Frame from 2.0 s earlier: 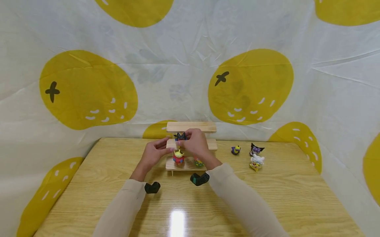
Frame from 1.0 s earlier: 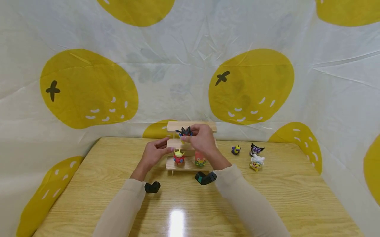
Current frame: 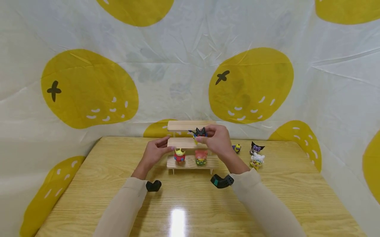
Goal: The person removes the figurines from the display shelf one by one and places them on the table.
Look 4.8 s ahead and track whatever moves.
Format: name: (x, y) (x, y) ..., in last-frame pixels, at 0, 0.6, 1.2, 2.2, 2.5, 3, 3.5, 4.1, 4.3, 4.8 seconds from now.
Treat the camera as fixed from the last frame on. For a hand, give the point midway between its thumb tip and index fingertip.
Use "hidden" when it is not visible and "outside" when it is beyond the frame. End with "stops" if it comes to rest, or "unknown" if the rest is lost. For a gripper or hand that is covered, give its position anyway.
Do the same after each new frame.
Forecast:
black spiky-headed figurine with yellow base: (200, 134) (211, 137) (221, 139) (232, 143) (234, 145) (236, 147) (237, 150) stops
right hand: (201, 137) (212, 139) (222, 140) (233, 144) (235, 145) (238, 148) (240, 151) (241, 153) stops

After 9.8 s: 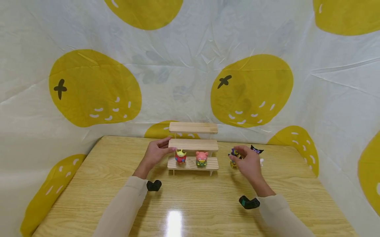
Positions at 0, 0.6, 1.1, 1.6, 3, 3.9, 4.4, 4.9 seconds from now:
pink and green figurine: (201, 159) (201, 159) (201, 159) (201, 159) (202, 159) (210, 161) (216, 162) (223, 163)
right hand: (237, 153) (224, 158) (215, 160) (206, 157) (202, 157) (212, 158) (220, 159) (226, 161)

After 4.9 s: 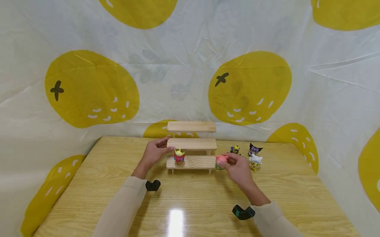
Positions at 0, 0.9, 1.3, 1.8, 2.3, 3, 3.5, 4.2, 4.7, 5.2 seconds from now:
pink and green figurine: (221, 162) (232, 162) (237, 163) (242, 165) (246, 166) (251, 168) (252, 170) (253, 172) stops
right hand: (224, 159) (236, 160) (241, 161) (246, 161) (251, 162) (255, 164) (257, 167) (257, 170) stops

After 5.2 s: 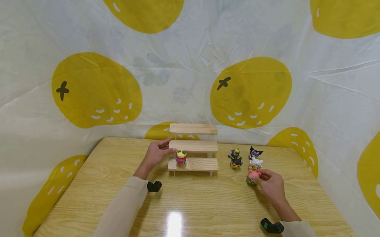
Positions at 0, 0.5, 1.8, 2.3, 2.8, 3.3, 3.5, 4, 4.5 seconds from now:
right hand: (257, 175) (257, 175) (265, 169) (258, 165) (243, 166) (233, 165) (229, 162) (219, 158) (211, 156)

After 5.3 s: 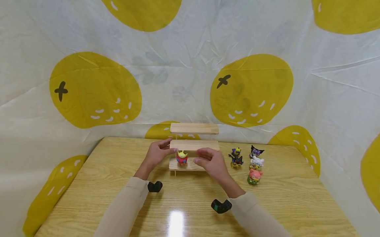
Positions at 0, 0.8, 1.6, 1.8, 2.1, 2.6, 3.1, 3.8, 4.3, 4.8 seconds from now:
green alien figurine in red outfit: (182, 158) (182, 157) (182, 157) (182, 157) (184, 158) (192, 160) (203, 160) (215, 161) (223, 163) (230, 163)
right hand: (199, 156) (184, 156) (183, 156) (183, 156) (185, 156) (194, 159) (205, 159) (218, 159) (226, 161) (233, 162)

